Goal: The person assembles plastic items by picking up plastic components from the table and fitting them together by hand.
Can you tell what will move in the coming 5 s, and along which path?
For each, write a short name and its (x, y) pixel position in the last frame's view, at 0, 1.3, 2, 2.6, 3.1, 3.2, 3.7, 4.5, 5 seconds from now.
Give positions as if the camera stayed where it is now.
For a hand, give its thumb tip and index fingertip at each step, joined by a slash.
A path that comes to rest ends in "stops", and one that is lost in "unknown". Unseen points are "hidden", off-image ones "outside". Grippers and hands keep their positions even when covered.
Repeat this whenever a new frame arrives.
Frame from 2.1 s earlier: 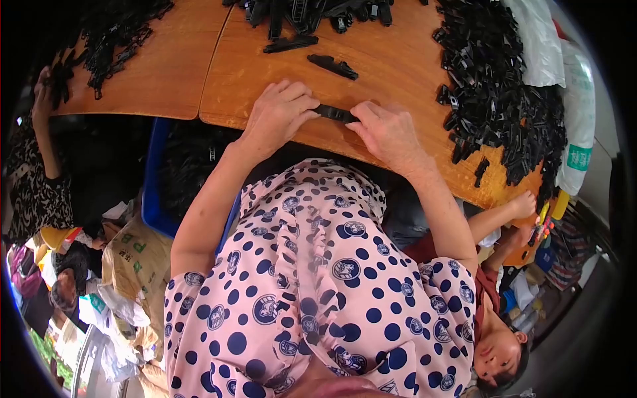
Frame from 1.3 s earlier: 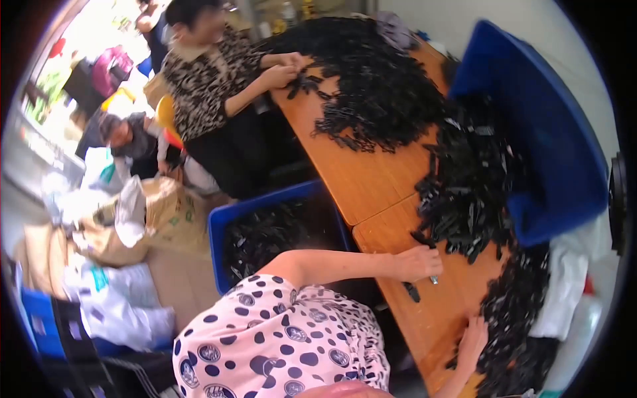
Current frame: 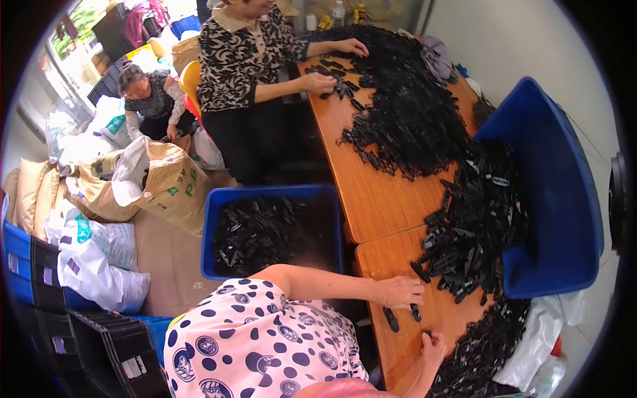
long black plastic clip body: (415, 310) (413, 313) (416, 316) (412, 325) (418, 310) (417, 313) (419, 306) (409, 315) (409, 315)
long black plastic clip body: (420, 272) (420, 272) (420, 272) (420, 272) (420, 272) (420, 272) (420, 272) (424, 294) (417, 305)
small black plastic clip piece: hidden hidden (418, 332) (419, 330) (420, 328) (417, 327) (411, 308) hidden hidden
left hand: (408, 310)/(415, 303) (405, 313)/(409, 306) (407, 314)/(410, 306) (404, 320)/(408, 315) (405, 305)/(412, 300) (404, 307)/(409, 301) (405, 303)/(411, 299) (408, 289)/(414, 287) (405, 297)/(410, 291)
right hand: (422, 336)/(428, 335) (416, 328)/(423, 327) (414, 332)/(421, 330) (412, 339)/(418, 334) (416, 330)/(424, 327) (411, 331)/(420, 327) (407, 314)/(415, 315) (432, 357)/(440, 354) (421, 322)/(430, 321)

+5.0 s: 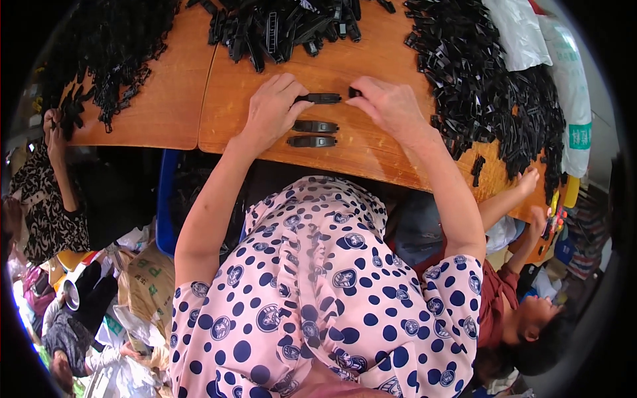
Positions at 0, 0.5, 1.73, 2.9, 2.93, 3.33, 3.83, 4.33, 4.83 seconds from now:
long black plastic clip body: (317, 99) (323, 101) (333, 98) hidden hidden hidden hidden hidden hidden
small black plastic clip piece: (354, 93) (344, 102) hidden hidden hidden hidden hidden hidden hidden
left hand: (305, 103)/(301, 93) (314, 109)/(310, 99) (316, 126)/(329, 86) (193, 187)/(181, 182) (187, 178)/(177, 174) (266, 41)/(253, 22) (286, 43)/(280, 27) (249, 38)/(242, 37) (255, 56)/(239, 46)
right hand: (354, 101)/(360, 89) (345, 109)/(354, 98) (379, 93)/(384, 88) (437, 104)/(444, 96) (437, 102)/(445, 94) (439, 116)/(448, 109) (452, 119)/(457, 117) (439, 119)/(443, 111) (385, 143)/(390, 136)

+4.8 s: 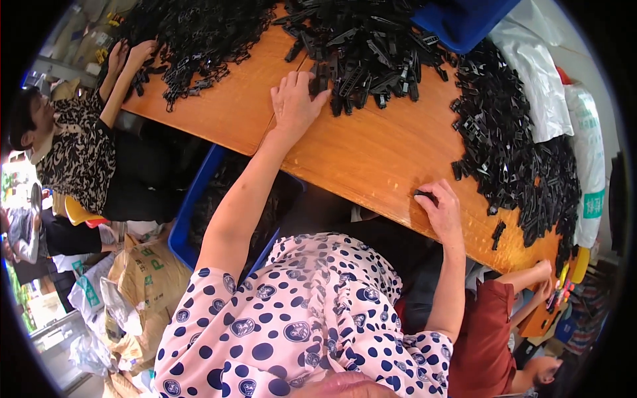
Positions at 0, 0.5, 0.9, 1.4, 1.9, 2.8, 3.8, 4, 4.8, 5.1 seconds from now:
long black plastic clip body: hidden hidden (363, 174) (379, 187) (375, 182) (350, 184) stops
long black plastic clip body: hidden hidden hidden hidden hidden (335, 119) (391, 164) (397, 163) (405, 158) (405, 158)
small black plastic clip piece: (426, 196) (436, 195) (454, 204) (411, 201) (385, 189) hidden hidden hidden hidden hidden
left hand: (322, 92)/(312, 79) (305, 84)/(316, 77) (359, 182)/(363, 172) (362, 194)/(370, 176) (359, 187)/(365, 178) (329, 125)/(324, 113) (379, 159)/(396, 151) (390, 167)/(391, 154) (398, 162)/(394, 148) (399, 160)/(394, 147)
right hand: (419, 198)/(424, 192) (433, 196)/(435, 187) (450, 209)/(452, 200) (406, 208)/(412, 197) (379, 196)/(390, 189) (443, 184)/(446, 176) (422, 178)/(412, 156) (430, 170)/(431, 158) (433, 174)/(436, 167) (430, 170)/(436, 158)

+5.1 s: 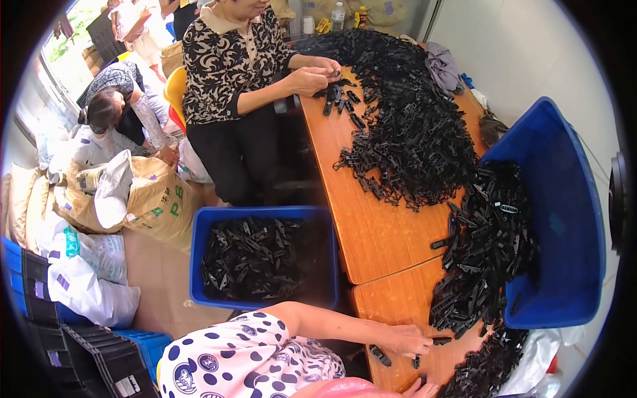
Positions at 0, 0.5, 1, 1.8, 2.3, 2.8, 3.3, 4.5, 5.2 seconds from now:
long black plastic clip body: (439, 341) (439, 341) (439, 341) (439, 341) (439, 341) (439, 341) (432, 355) (426, 370) (426, 370)
small black plastic clip piece: (423, 379) (423, 386) (423, 381) (418, 382) (414, 375) (413, 358) hidden hidden hidden
left hand: (411, 359)/(417, 350) (409, 360)/(414, 354) (407, 354)/(415, 346) (407, 362)/(412, 357) (408, 355)/(414, 350) (407, 350)/(414, 346) (427, 348)/(439, 346) (425, 352)/(432, 346) (438, 348)/(450, 345)
right hand: (419, 377)/(428, 374) (420, 385)/(432, 381) (417, 379)/(428, 377) (412, 382)/(422, 377) (409, 377)/(417, 377) (408, 361)/(416, 361) (430, 382)/(441, 373) (441, 366)/(448, 360) (441, 365)/(449, 355)

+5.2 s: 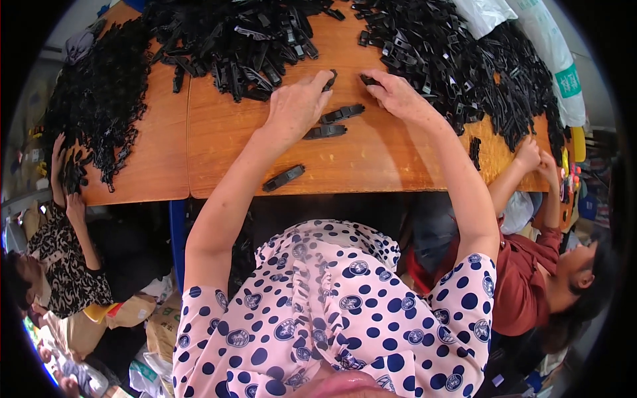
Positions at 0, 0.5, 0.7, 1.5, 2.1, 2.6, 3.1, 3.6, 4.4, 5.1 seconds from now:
long black plastic clip body: (327, 82) (341, 92) (337, 93) (346, 96) hidden hidden hidden hidden hidden hidden
left hand: (326, 87)/(329, 69) (323, 94)/(330, 82) (322, 95)/(322, 82) (305, 171)/(299, 124) (276, 180)/(270, 162) (215, 246)/(199, 239) (215, 57)/(186, 51) (230, 38)/(208, 30) (241, 85)/(215, 69) (265, 122)/(251, 109)
right hand: (369, 83)/(361, 69) (369, 91)/(369, 79) (363, 97)/(365, 85) (366, 124)/(351, 90) (300, 162)/(280, 142) (230, 207)/(212, 198) (342, 102)/(353, 75) (291, 30)/(301, 10) (369, 12)/outside (362, 31)/(358, 22)

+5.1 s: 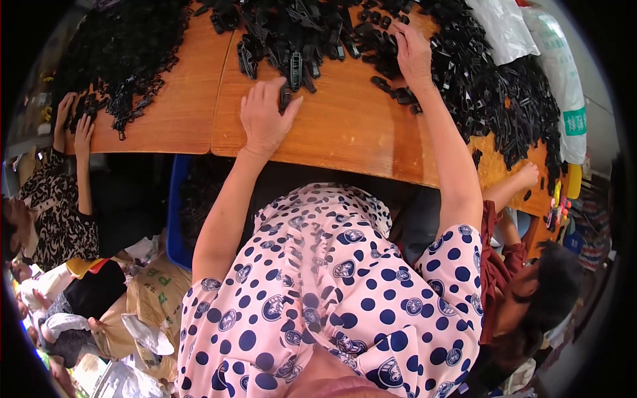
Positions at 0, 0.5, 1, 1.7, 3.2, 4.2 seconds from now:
long black plastic clip body: (285, 97) (294, 112) (299, 125) (294, 124) (309, 132) (309, 132)
long black plastic clip body: hidden hidden hidden hidden (298, 79) (336, 117)
small black plastic clip piece: hidden (347, 115) (351, 119) (332, 132) hidden hidden
small black plastic clip piece: hidden hidden hidden hidden (370, 78) (353, 120)
left hand: (290, 96)/(280, 81) (283, 130)/(280, 122) (290, 131)/(298, 114) (302, 135)/(298, 125) (302, 83)/(293, 77) (322, 117)/(320, 107)
right hand: (393, 33)/(392, 24) (343, 117)/(341, 107) (361, 124)/(357, 108) (334, 139)/(337, 129) (373, 83)/(370, 75) (355, 129)/(361, 121)

